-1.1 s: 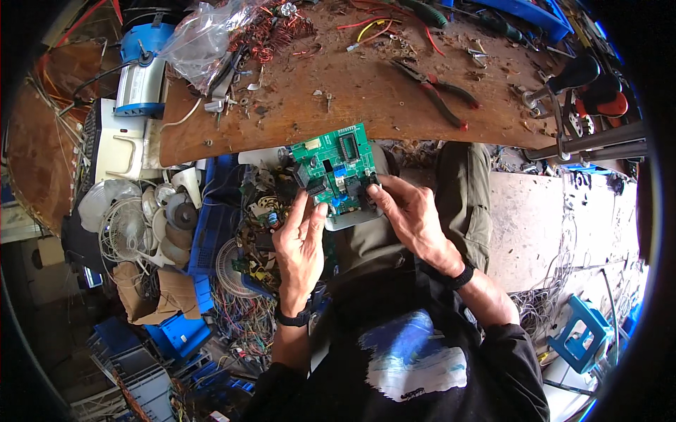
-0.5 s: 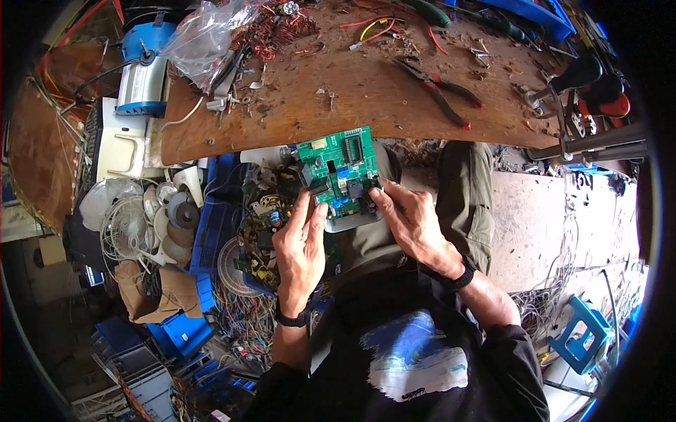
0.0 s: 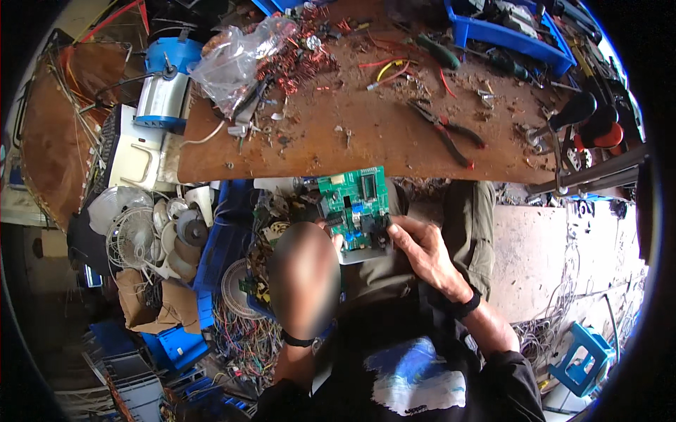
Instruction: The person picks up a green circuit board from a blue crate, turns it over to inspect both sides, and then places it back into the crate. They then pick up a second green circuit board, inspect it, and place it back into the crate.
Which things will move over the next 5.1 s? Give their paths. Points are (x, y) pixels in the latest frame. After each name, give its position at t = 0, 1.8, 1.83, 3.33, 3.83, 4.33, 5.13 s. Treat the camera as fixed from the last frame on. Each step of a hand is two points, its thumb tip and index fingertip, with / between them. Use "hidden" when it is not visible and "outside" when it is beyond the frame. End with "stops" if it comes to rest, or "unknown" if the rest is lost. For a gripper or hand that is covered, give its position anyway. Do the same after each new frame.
green circuit board with components and gray casing: (355, 212) (319, 237) (319, 236) (364, 228) (365, 233) (358, 236) (368, 252)
left hand: (338, 242)/(327, 220) (272, 273)/(323, 189) (272, 273)/(323, 189) (331, 231)/(328, 216) (334, 235)/(331, 220) (328, 254)/(320, 237) (332, 270)/(327, 248)
right hand: (390, 229)/(384, 226) (354, 287)/(362, 217) (354, 287)/(362, 217) (408, 226)/(354, 236) (408, 230)/(357, 240) (412, 231)/(371, 236) (423, 251)/(386, 242)

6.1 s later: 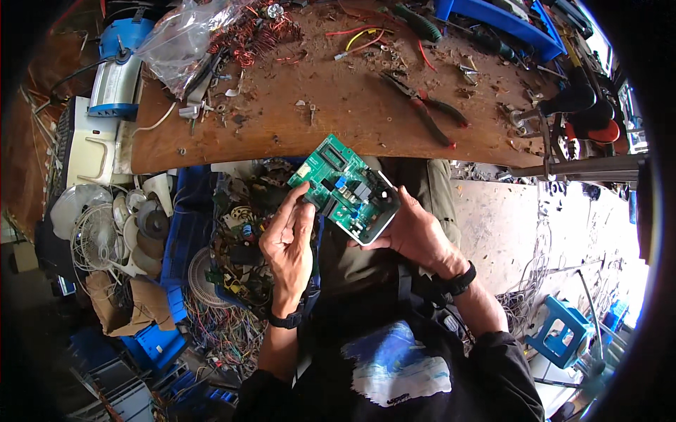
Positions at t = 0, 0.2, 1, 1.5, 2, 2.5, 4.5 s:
green circuit board with components and gray casing: (344, 190) (345, 187) (346, 185) (345, 189) (343, 191) (347, 185) (260, 312)
left hand: (308, 205)/(305, 183) (313, 204)/(307, 183) (312, 208)/(303, 185) (314, 214)/(301, 190) (311, 214)/(300, 191) (318, 201)/(304, 175) (317, 207)/(316, 200)
right hand: (405, 182)/(362, 187) (403, 181)/(362, 186) (404, 178)/(361, 182) (405, 178)/(360, 186) (400, 184)/(360, 186) (405, 178)/(364, 181) (294, 338)/(267, 329)

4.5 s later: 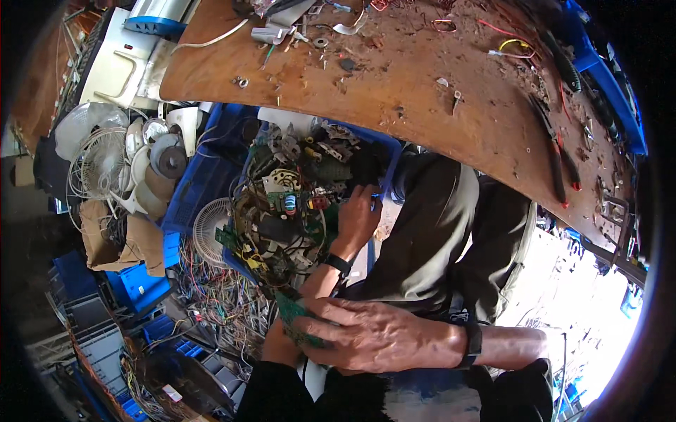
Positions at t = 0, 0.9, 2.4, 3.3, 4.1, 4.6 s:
green circuit board with components and gray casing: (302, 323) (335, 292) (335, 277) (403, 255) (392, 162) (344, 147)
flat green circuit board with rows of pads: (332, 171) (332, 171) hidden (335, 183) (295, 175) (245, 215)
left hand: (377, 199)/(377, 190) (367, 196)/(367, 186) (341, 183)/(340, 168) (328, 207)/(332, 199) (261, 194)/(260, 185) (220, 244)/(219, 234)
right hand: (339, 362)/(307, 347) (375, 329)/(344, 308) (374, 327)/(342, 293) (421, 298)/(414, 265) (414, 167)/(424, 149) (363, 144)/(358, 127)

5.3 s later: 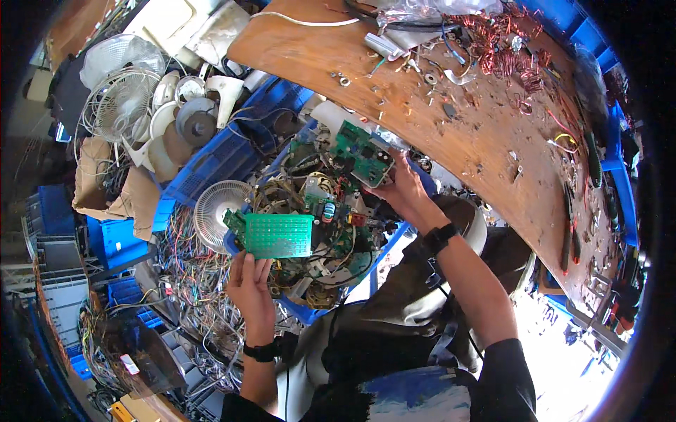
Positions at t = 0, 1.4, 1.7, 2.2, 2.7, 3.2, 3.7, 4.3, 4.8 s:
flat green circuit board with rows of pads: (279, 235) (446, 249) (503, 263) (521, 266) (515, 267) (510, 264) (505, 276) (503, 279) (491, 274)
left hand: (247, 258)/(246, 250) (385, 255)/(381, 230) (483, 272)/(482, 235) (520, 254)/(518, 222) (515, 256)/(514, 229) (491, 253)/(504, 234) (474, 272)/(483, 239) (446, 304)/(455, 280) (428, 319)/(446, 289)
right hand: (394, 152)/(381, 149) (477, 279)/(470, 273) (505, 300)/(502, 292) (517, 302)/(508, 293) (518, 294)/(501, 293) (520, 291)/(507, 287) (520, 297)/(520, 282) (532, 283)/(530, 268) (528, 275)/(527, 248)

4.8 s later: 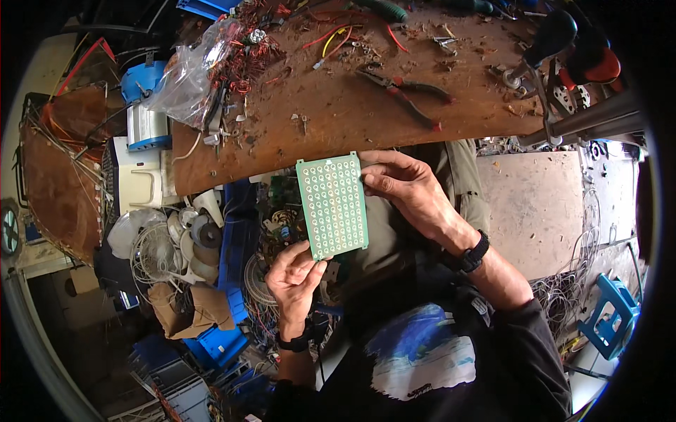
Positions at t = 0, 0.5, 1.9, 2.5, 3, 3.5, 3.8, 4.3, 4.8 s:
flat green circuit board with rows of pads: (333, 206) (331, 204) (317, 222) (324, 208) (327, 206) (329, 206) (329, 207) (288, 210) (257, 256)
left hand: (322, 266)/(305, 240) (323, 263)/(308, 237) (268, 219)/(271, 206) (292, 218)/(291, 208) (302, 216)/(299, 205) (304, 216)/(300, 202) (305, 217)/(298, 202) (266, 226)/(266, 213) (244, 267)/(243, 262)
right hand: (372, 177)/(361, 157) (370, 191)/(358, 155) (366, 206)/(360, 186) (365, 222)/(361, 216) (367, 222)/(362, 216) (369, 222)/(363, 217) (369, 222)/(363, 217) (367, 216)/(357, 206) (389, 128)/(388, 112)

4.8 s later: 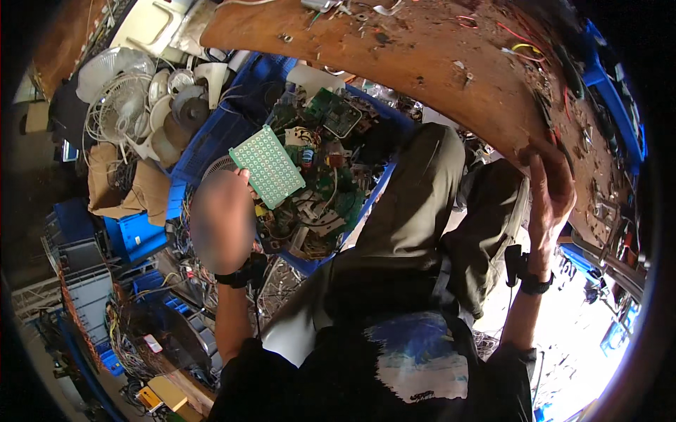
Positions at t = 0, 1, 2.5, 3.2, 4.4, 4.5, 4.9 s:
flat green circuit board with rows of pads: (267, 167) (218, 214) (300, 261) (307, 250) (225, 152) (234, 146) (252, 150)
left hand: (245, 173)/(241, 165) (200, 221)/(206, 219) (282, 261)/(287, 258) (288, 255)/(291, 252) (214, 158)/(215, 156) (222, 155)/(223, 153) (240, 155)/(238, 151)
right hand: (536, 160)/(535, 145) (543, 141)/(539, 132) (534, 147)/(533, 134) (535, 141)/(533, 132) (535, 145)/(533, 137) (537, 147)/(536, 140) (541, 153)/(541, 144)

